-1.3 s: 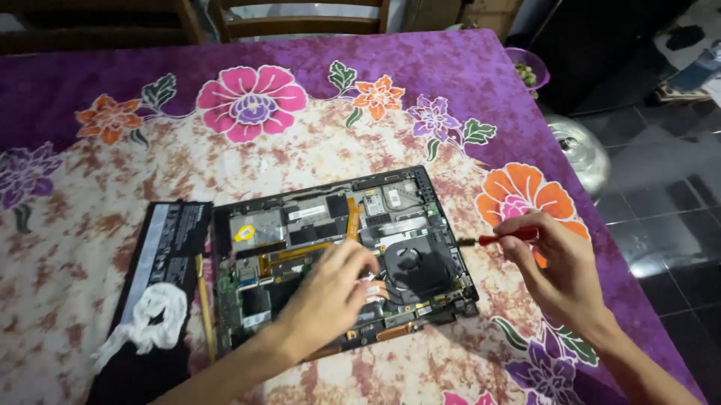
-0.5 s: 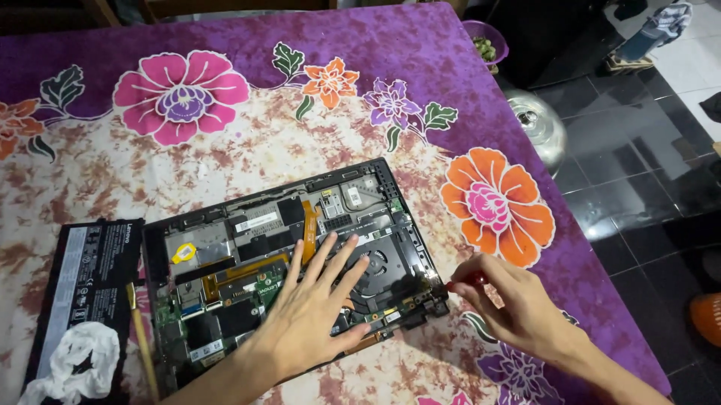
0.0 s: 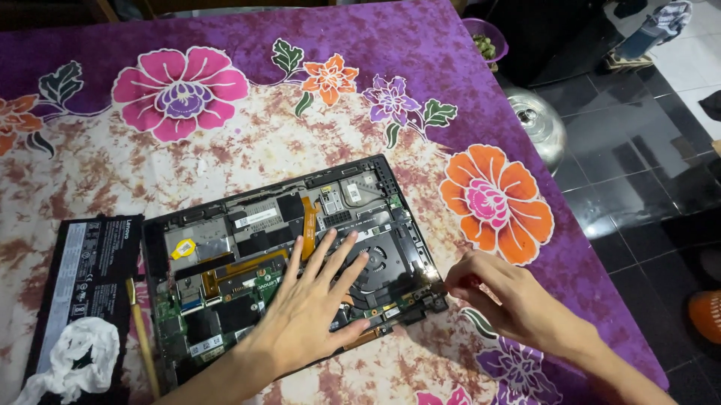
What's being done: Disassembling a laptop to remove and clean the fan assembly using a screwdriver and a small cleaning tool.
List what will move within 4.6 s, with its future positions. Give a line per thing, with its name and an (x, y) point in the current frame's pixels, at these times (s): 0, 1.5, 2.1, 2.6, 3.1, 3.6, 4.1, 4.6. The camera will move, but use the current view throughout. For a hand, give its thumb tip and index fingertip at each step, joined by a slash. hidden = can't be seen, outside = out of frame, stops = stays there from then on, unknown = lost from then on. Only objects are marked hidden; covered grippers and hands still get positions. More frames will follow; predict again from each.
red-handled screwdriver: (462, 283) (451, 284) (450, 291) (439, 264) (435, 269) (381, 286) (354, 265) (352, 265)
left hand: (370, 322)/(369, 251) (301, 315)/(310, 269) (302, 315)/(311, 269) (312, 313)/(315, 256) (299, 300)/(312, 254) (259, 289)/(307, 262) (290, 302)/(297, 285) (282, 285)/(286, 295)
right hand: (456, 292)/(452, 289) (511, 275)/(454, 295) (481, 310)/(448, 302) (442, 278)/(427, 264) (437, 283)/(425, 270) (386, 295)/(371, 283) (358, 297)/(343, 293) (383, 283)/(345, 276)

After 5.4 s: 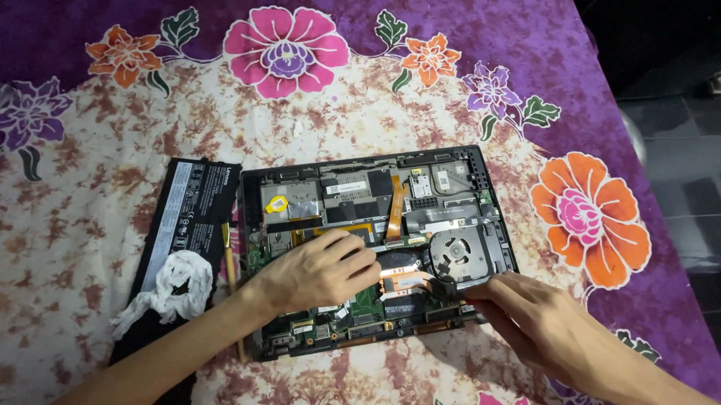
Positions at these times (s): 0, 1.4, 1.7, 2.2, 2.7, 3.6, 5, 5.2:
red-handled screwdriver: (473, 297) hidden hidden hidden hidden (466, 287) (449, 285) (455, 293)
left hand: (365, 259)/(370, 268) (360, 269)/(387, 261) (426, 297)/(459, 255) (448, 297)/(450, 282) (433, 299)/(430, 301) (434, 298)/(424, 306) (405, 294)/(397, 246) (398, 291)/(402, 234)
right hand: (479, 309)/(469, 300) (463, 293)/(469, 289) (466, 299)/(428, 287) (483, 296)/(465, 266) (475, 298)/(428, 303) (461, 308)/(437, 300) (449, 316)/(459, 308) (465, 309)/(466, 310)

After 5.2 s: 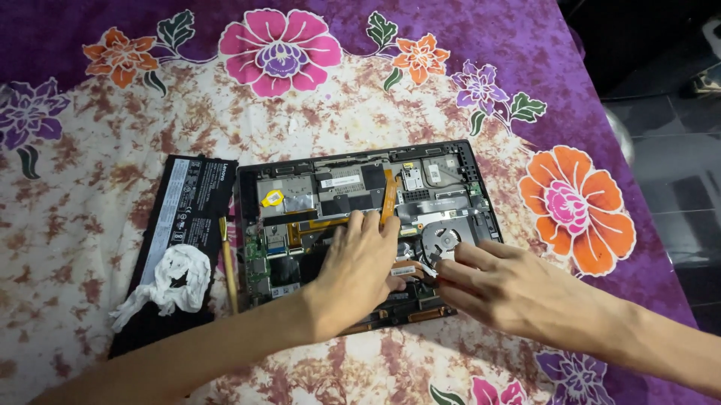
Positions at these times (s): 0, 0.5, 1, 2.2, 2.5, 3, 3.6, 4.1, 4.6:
red-handled screwdriver: (444, 277) (470, 285) (441, 271) (473, 273) (482, 267) (431, 257) (423, 273) (426, 272) (484, 266)
left hand: (391, 280)/(393, 225) (387, 262)/(399, 258) (379, 280)/(389, 260) (399, 295)/(370, 235) (389, 309)/(370, 239) (386, 303)/(368, 236) (379, 311)/(380, 218) (368, 270)/(371, 246) (375, 273)/(374, 241)
right hand: (454, 292)/(454, 292) (468, 301)/(458, 289) (459, 296)/(450, 290) (472, 288)/(481, 278) (482, 275)/(479, 267) (414, 293)/(411, 266) (420, 286)/(423, 286) (414, 288)/(425, 285) (474, 275)/(469, 255)

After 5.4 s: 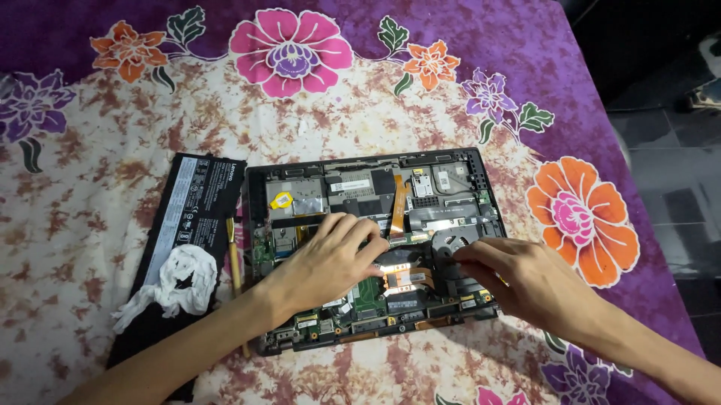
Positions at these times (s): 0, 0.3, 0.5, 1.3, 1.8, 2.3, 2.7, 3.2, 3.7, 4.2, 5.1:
right hand: (463, 271)/(457, 259) (460, 265)/(468, 269) (461, 255)/(473, 265) (458, 258)/(469, 259) (456, 266)/(469, 273) (461, 248)/(472, 251) (450, 261)/(457, 262) (473, 232)/(465, 231) (474, 262)/(443, 267) (470, 251)/(459, 248) (482, 248)/(436, 247)

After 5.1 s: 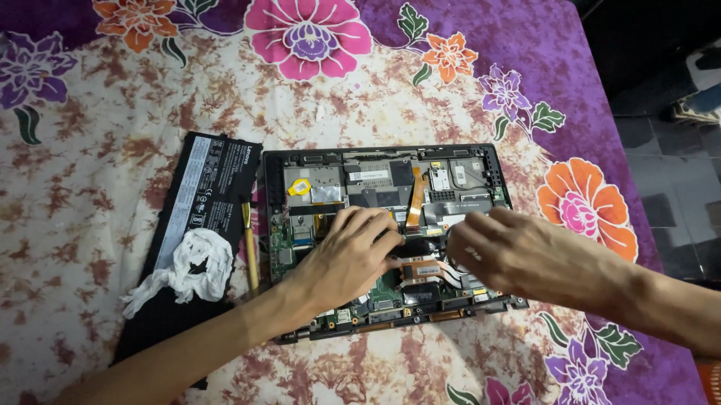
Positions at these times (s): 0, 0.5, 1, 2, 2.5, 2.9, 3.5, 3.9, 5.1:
black laptop fan with copper heatsink: (454, 259) (458, 257) (462, 249) (459, 255) (460, 256) (456, 249) (466, 255) (470, 257) (473, 256)
left hand: (387, 263)/(400, 241) (391, 266)/(400, 243) (388, 265)/(400, 244) (393, 266)/(400, 242) (395, 264)/(402, 243) (389, 253)/(399, 242) (393, 259)/(399, 249) (395, 260)/(397, 251) (401, 266)/(398, 256)
right hand: (500, 241)/(455, 239) (498, 244)/(479, 242) (466, 274)/(468, 268) (495, 239)/(483, 237) (486, 241)/(489, 247) (484, 252)/(467, 254) (504, 253)/(468, 253) (495, 253)/(485, 244) (425, 206)/(422, 192)

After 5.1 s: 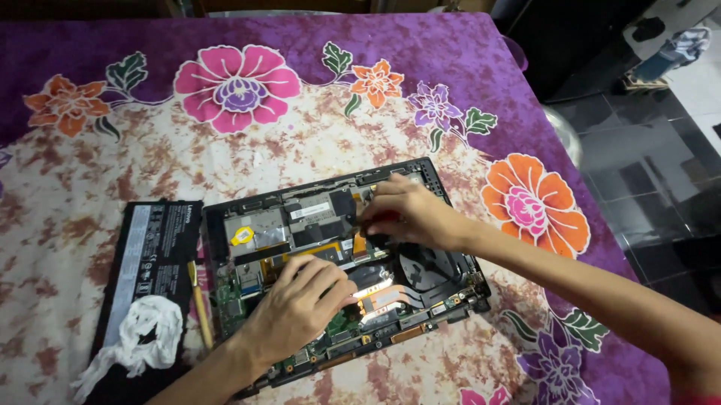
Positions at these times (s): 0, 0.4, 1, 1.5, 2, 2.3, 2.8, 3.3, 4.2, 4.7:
black laptop fan with copper heatsink: (421, 276) (419, 271) (425, 271) (434, 273) (437, 267) (439, 270) (442, 274) (438, 263) stops
left hand: (355, 298)/(349, 289) (346, 293)/(347, 288) (349, 296)/(346, 291) (357, 299)/(353, 292) (374, 285)/(369, 262) (386, 299)/(363, 250) (408, 312)/(370, 252) (391, 314)/(378, 269) (400, 309)/(408, 308) (399, 302)/(409, 300)
right hand: (367, 236)/(362, 222) (415, 226)/(406, 208) (447, 312)/(415, 235) (460, 306)/(440, 231) (455, 301)/(446, 228) (457, 311)/(446, 232) (456, 314)/(459, 239) (457, 296)/(452, 229) (447, 297)/(430, 226) (446, 297)/(431, 226)

